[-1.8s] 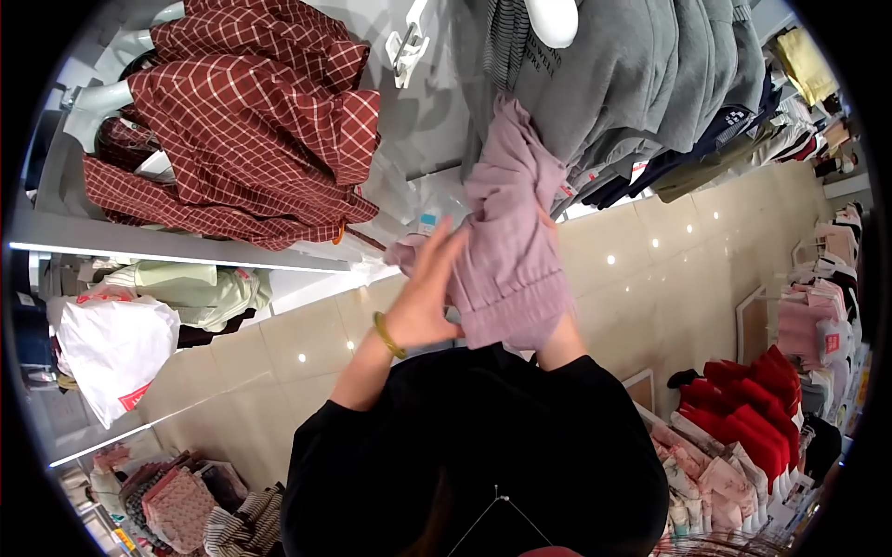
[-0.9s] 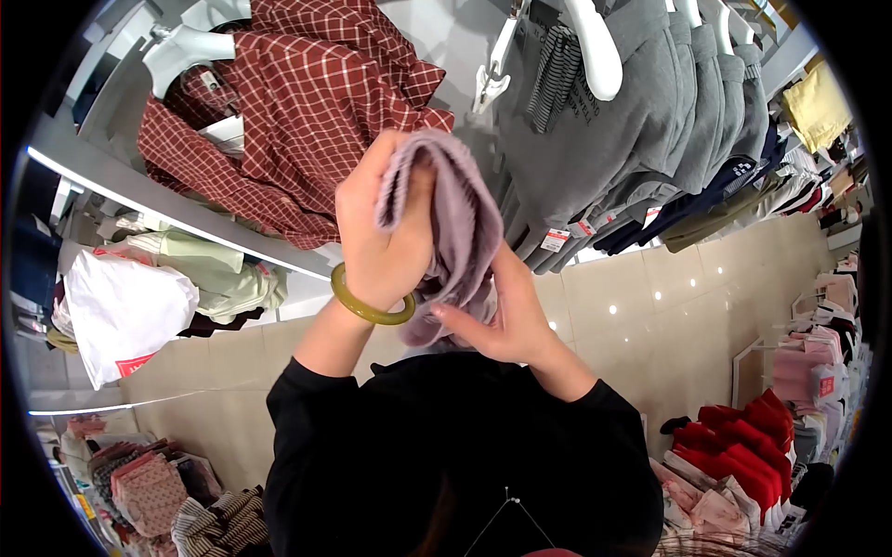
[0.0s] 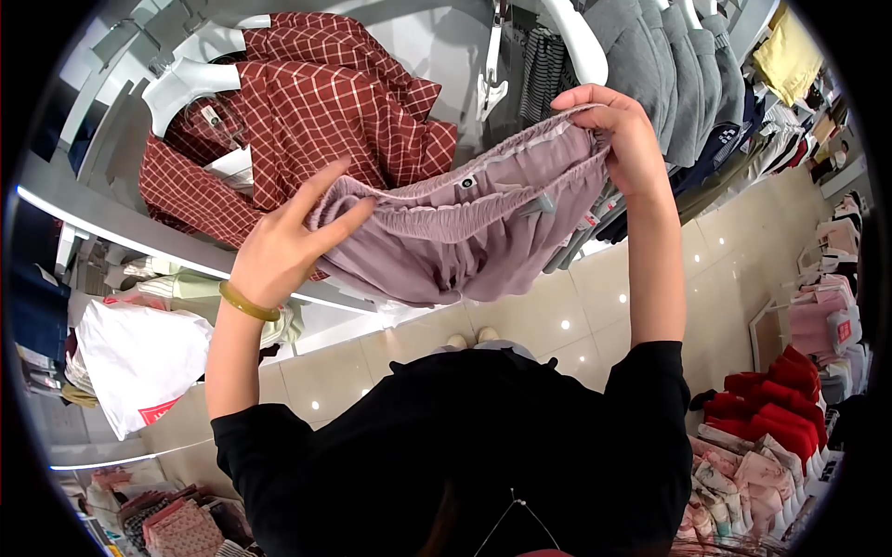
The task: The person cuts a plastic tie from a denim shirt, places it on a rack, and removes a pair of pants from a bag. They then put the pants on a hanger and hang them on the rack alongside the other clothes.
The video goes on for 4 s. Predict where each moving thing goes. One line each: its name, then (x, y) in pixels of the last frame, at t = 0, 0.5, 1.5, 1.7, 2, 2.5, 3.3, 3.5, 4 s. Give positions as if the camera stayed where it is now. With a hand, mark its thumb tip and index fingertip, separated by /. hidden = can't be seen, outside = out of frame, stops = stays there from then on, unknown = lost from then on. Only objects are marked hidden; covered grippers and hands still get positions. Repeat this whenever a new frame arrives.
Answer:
mauve pants: (460, 237) (461, 262) (405, 275) (352, 291) (354, 314) (392, 314) (468, 215) (459, 202) (441, 196)
white clip hanger: (493, 56) (493, 56) (493, 56) (493, 56) (494, 42) (507, 55) (548, 55) (540, 52) (521, 46)
left hand: (309, 232)/(368, 203) (322, 309)/(347, 294) (276, 284)/(259, 281) (256, 293)/(233, 266) (281, 321)/(270, 290) (345, 264)/(350, 233) (426, 112)/(416, 81) (407, 88)/(415, 75) (379, 65)/(399, 65)
right hand: (580, 115)/(556, 105) (532, 196)/(510, 177) (568, 170)/(551, 168) (540, 96)/(539, 96) (476, 87)/(512, 77) (631, 50)/(603, 59) (691, 63)/(659, 62) (676, 70)/(650, 67) (618, 30)/(623, 22)

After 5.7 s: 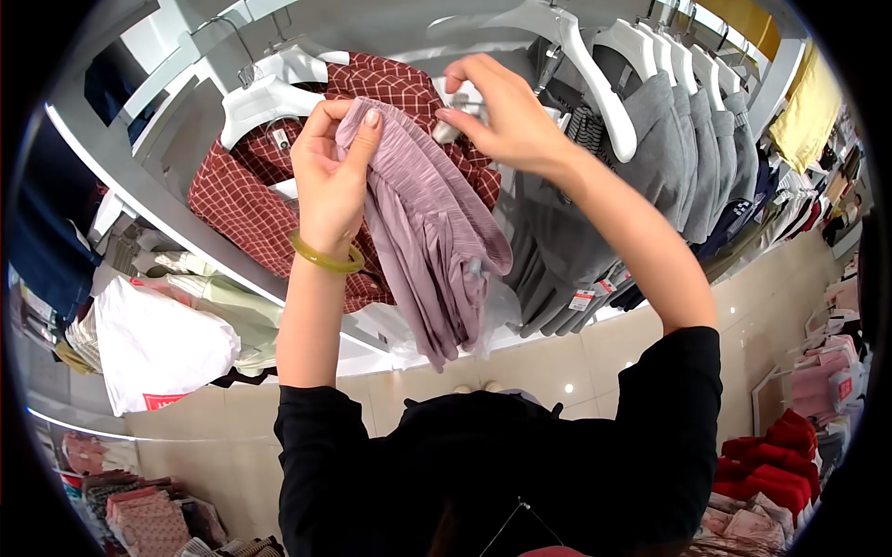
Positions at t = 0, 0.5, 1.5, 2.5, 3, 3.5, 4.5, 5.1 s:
mauve pants: hidden (411, 236) (497, 258) (463, 282) (447, 285) (456, 267) (473, 227) (477, 240)
white clip hanger: (537, 100) (530, 118) (530, 118) (530, 118) (496, 132) (532, 128) (517, 121) (488, 107)
right hand: (448, 122)/(456, 95) (484, 272)/(483, 245) (610, 161)/(632, 181) (549, 170)/(550, 152) (482, 153)/(467, 120) (479, 101)/(475, 91) (467, 78)/(472, 70) (460, 103)/(456, 86)

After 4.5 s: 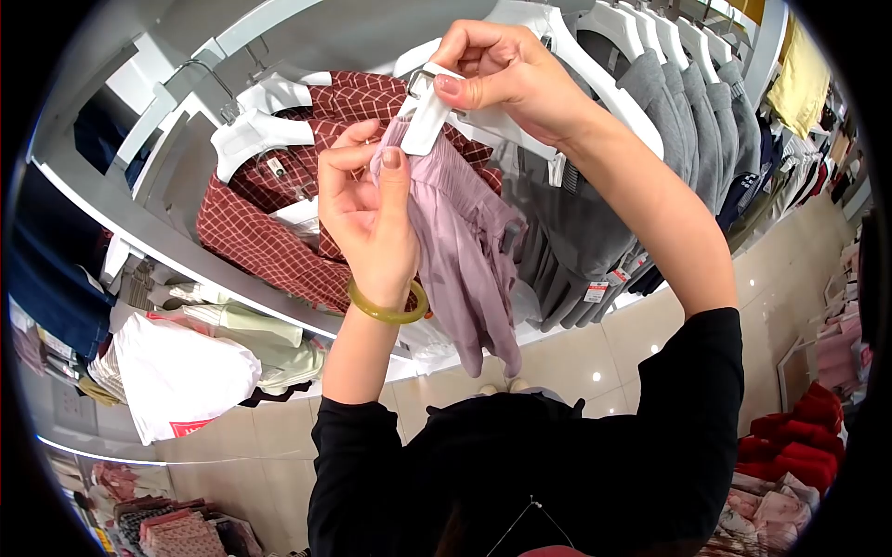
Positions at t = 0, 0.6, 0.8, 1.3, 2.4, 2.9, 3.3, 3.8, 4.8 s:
mauve pants: (460, 244) (464, 258) (466, 265) (452, 254) (491, 259) (548, 281) (547, 287) (552, 281) (556, 265)
white clip hanger: (499, 125) (469, 113) (499, 133) (510, 134) (478, 141) (504, 148) (525, 141) (531, 131) (526, 137)
left hand: (396, 153)/(378, 150) (427, 153)/(398, 139) (444, 172)/(420, 143) (421, 172)/(401, 148) (385, 191)/(377, 176) (563, 228)/(555, 199) (611, 202)/(597, 200) (605, 217)/(601, 200) (617, 172)/(610, 163)
right hand: (432, 93)/(438, 83) (433, 117)/(428, 100) (494, 158)/(491, 137) (508, 250)/(503, 240) (594, 160)/(576, 150) (625, 168)/(606, 170) (636, 161)/(626, 144) (613, 114)/(633, 101) (617, 129)/(628, 127)

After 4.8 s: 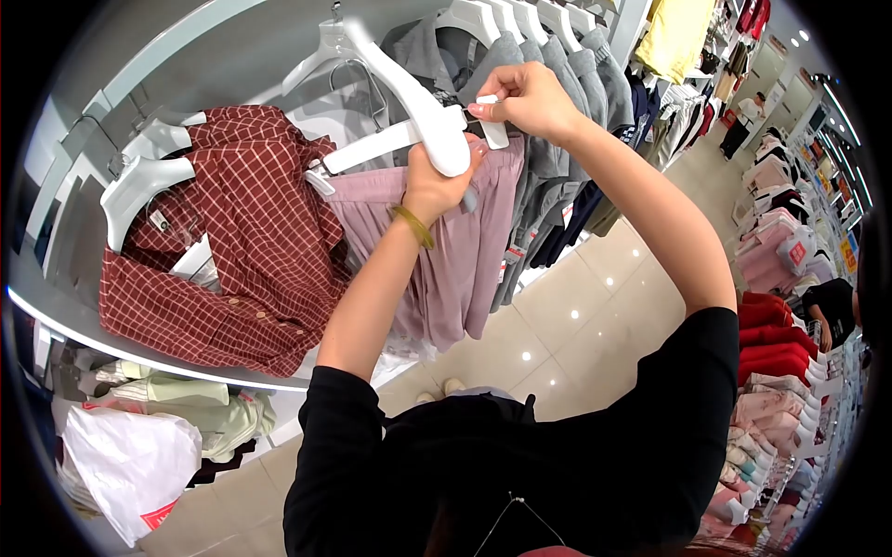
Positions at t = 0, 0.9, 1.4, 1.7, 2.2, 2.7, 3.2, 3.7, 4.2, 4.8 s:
mauve pants: (449, 258) (409, 225) stops
white clip hanger: (392, 139) (383, 138) (358, 143) stops
clear plastic bag: (413, 344) (413, 344) (413, 344) (413, 344) (405, 340) (402, 352) (443, 356) (476, 340) (472, 351) (452, 375)
pale lilac top: hidden hidden hidden hidden hidden (404, 372) (445, 374) (471, 354) (461, 370) (451, 385)
left hand: (483, 151)/(475, 144) (393, 264)/(381, 234) (420, 402)/(413, 392) (444, 424)/(434, 411) (433, 400)/(423, 383) (396, 413)/(388, 414) (383, 347)/(383, 332) (402, 339)/(415, 330) (467, 383)/(471, 378) (474, 406)/(483, 396)
right hand: (476, 111)/(488, 107) (481, 138)/(487, 116) (459, 304)/(467, 291) (441, 353)/(449, 351) (419, 342)/(420, 342) (435, 378)/(438, 378) (471, 420)/(479, 418) (505, 399)/(509, 396) (471, 387)/(465, 377) (437, 389)/(429, 372)

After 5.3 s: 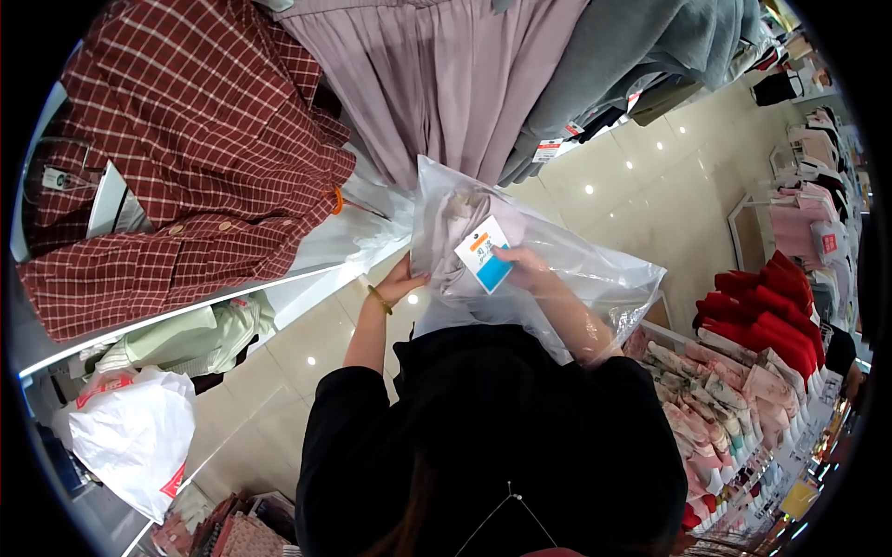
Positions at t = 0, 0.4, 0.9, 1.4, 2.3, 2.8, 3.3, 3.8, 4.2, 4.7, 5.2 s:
clear plastic bag: (523, 265) (466, 252) (410, 228) (409, 207) (388, 222) (418, 236) stops
pale lilac top: (471, 244) (563, 267) (576, 296) (556, 290) (538, 259) (547, 277) (590, 248) (583, 187) (592, 168) (635, 199) (671, 214)
left hand: (429, 279)/(424, 246) (387, 264)/(387, 273) (394, 277)/(376, 250) (411, 251)/(423, 227) (360, 259)/(347, 259) (459, 264)/(456, 244) (547, 262)/(568, 255) (552, 201)/(565, 185) (563, 183)/(566, 146) (634, 236)/(603, 161) (626, 260)/(634, 225)
right hand: (493, 250)/(478, 245) (584, 268)/(571, 260) (599, 296)/(589, 287) (574, 290)/(564, 284) (551, 263)/(545, 256) (554, 293)/(556, 278) (593, 298)/(617, 258) (616, 237)/(615, 195) (658, 193)/(661, 159) (663, 180)/(680, 176) (674, 172)/(678, 165)

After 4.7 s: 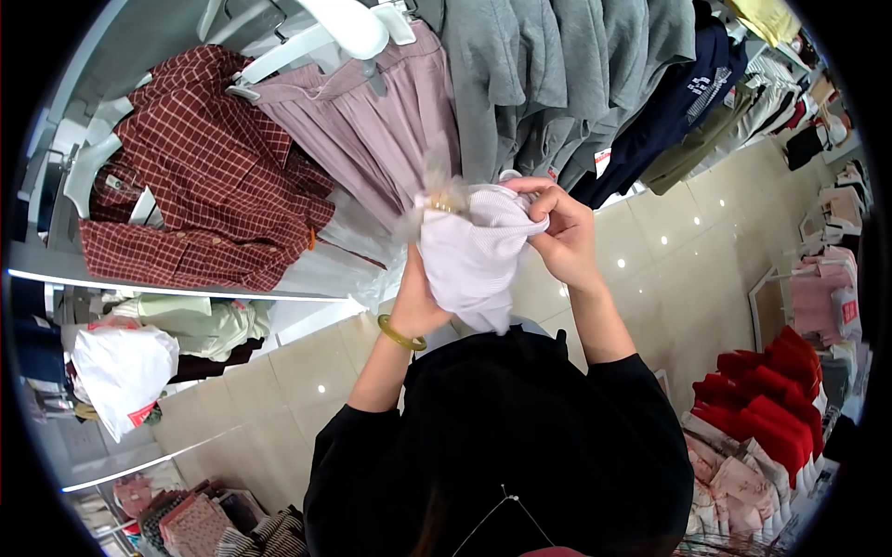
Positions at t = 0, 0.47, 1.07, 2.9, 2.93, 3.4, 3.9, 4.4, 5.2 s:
pale lilac top: (474, 251) (494, 264) (397, 289) hidden hidden hidden (462, 262) (455, 263) (381, 218)
left hand: (482, 289)/(444, 217) (460, 310)/(456, 275) (290, 279)/(305, 270) unknown
right hand: (512, 231)/(529, 224) (488, 219)/(512, 212) (493, 237)/(503, 231) unknown

